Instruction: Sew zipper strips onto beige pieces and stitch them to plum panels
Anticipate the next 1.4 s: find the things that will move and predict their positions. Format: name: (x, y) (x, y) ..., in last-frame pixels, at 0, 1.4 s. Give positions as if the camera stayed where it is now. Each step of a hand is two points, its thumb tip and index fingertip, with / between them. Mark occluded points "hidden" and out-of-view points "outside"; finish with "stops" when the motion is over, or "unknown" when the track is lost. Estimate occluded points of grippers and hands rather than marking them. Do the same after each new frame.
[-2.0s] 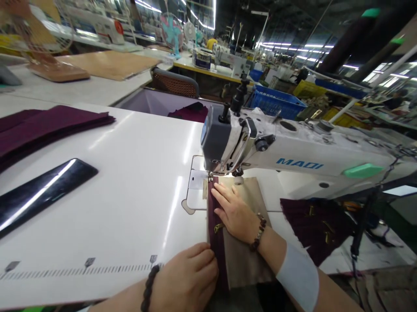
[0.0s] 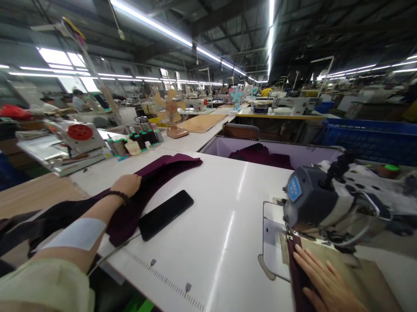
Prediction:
beige fabric piece with zipper strip: (332, 279) outside
plum fabric panel with slot: (142, 184) (312, 283)
left hand: (150, 177)/(144, 180) outside
right hand: (305, 287)/(292, 256) outside/(291, 276)

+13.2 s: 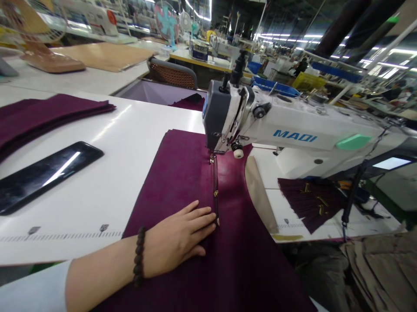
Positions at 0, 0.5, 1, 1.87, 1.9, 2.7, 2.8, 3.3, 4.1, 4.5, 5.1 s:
beige fabric piece with zipper strip: (257, 198) (258, 195) (257, 191) (257, 190) (257, 190) (256, 183) (256, 181) (253, 172) (251, 164) stops
plum fabric panel with slot: (199, 221) (200, 219) (201, 217) (200, 212) (200, 211) (201, 202) (201, 199) (202, 184) (198, 172) stops
left hand: (206, 251)/(218, 227) (207, 262)/(221, 234) (209, 259)/(220, 236) (206, 264)/(223, 234) (206, 265)/(223, 234) (214, 253)/(224, 222) (213, 246)/(224, 219) (211, 214)/(219, 198) (207, 189)/(215, 181) (213, 209)/(215, 178) (211, 209)/(216, 179)

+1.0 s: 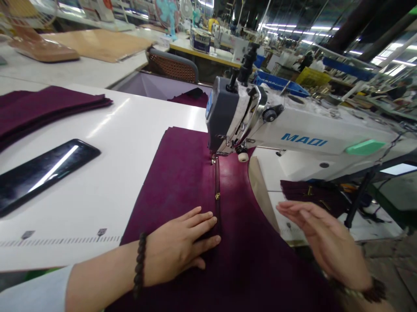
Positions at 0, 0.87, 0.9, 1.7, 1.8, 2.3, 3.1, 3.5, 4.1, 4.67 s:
beige fabric piece with zipper strip: (261, 195) (261, 194) (261, 194) (260, 186) (259, 184) (257, 174) (254, 166) stops
plum fabric panel with slot: (202, 221) (201, 215) (201, 214) (203, 204) (203, 201) (203, 186) (199, 172) stops
left hand: (211, 265)/(222, 240) (207, 269)/(225, 239) (208, 269)/(225, 238) (216, 258)/(226, 226) (214, 251)/(226, 222) (212, 218)/(220, 200) (208, 191)/(216, 183) (214, 212)/(217, 179) (212, 212)/(218, 180) (210, 211)/(217, 180)
right hand: (303, 210)/(290, 207) (228, 213)/(216, 195) (228, 213)/(217, 195) (228, 203)/(220, 187) (227, 199)/(219, 184) (223, 179)/(217, 168) (219, 164)/(217, 167) (217, 169)/(218, 167) (218, 167)/(216, 166) (219, 167)/(214, 163)

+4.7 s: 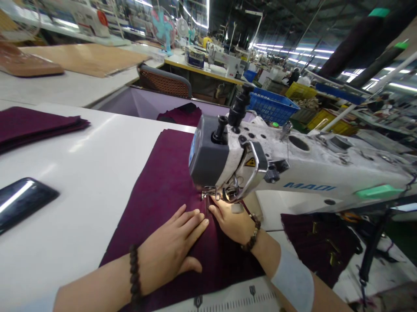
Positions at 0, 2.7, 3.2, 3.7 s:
beige fabric piece with zipper strip: (253, 206) (219, 278) (216, 275) (224, 270)
plum fabric panel with slot: (188, 215) (254, 225) (254, 227) (255, 217)
left hand: (200, 271)/(208, 223) (187, 219)/(188, 222) (190, 213)/(190, 217) (195, 219)/(200, 218)

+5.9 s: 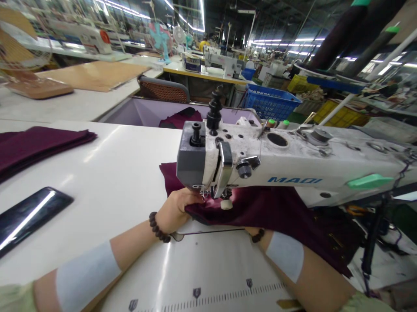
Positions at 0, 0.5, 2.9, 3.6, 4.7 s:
plum fabric panel with slot: (251, 205) (251, 212) (242, 210) stops
left hand: (199, 202)/(207, 207) (205, 201)/(202, 204) (205, 239)/(201, 200) (203, 240)/(204, 197) (205, 232)/(203, 194)

